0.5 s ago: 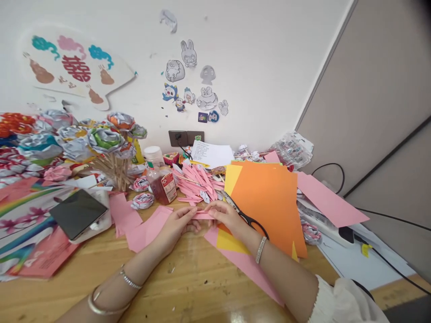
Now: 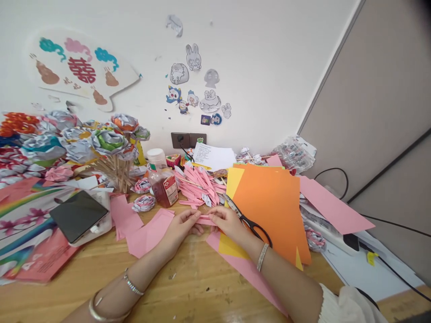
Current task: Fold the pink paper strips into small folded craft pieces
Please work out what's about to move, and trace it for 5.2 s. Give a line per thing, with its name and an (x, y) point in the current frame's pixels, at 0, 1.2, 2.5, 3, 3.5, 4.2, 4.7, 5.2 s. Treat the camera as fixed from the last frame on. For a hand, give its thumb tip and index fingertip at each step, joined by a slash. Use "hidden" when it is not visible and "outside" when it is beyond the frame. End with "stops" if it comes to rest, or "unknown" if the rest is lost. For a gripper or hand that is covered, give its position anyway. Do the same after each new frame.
left hand: (204, 214)/(203, 217) (205, 217)/(205, 219) (205, 217)/(207, 220) (204, 220)/(206, 218) (207, 221)/(207, 219) (213, 231)/(210, 238) (214, 231)/(213, 240) (213, 228)/(211, 242)
right hand: (209, 216)/(206, 217) (209, 218)/(208, 217) (213, 212)/(212, 214) (209, 220)/(207, 218) (210, 219)/(208, 219) (206, 230)/(205, 204) (208, 221)/(214, 232) (209, 217)/(214, 232)

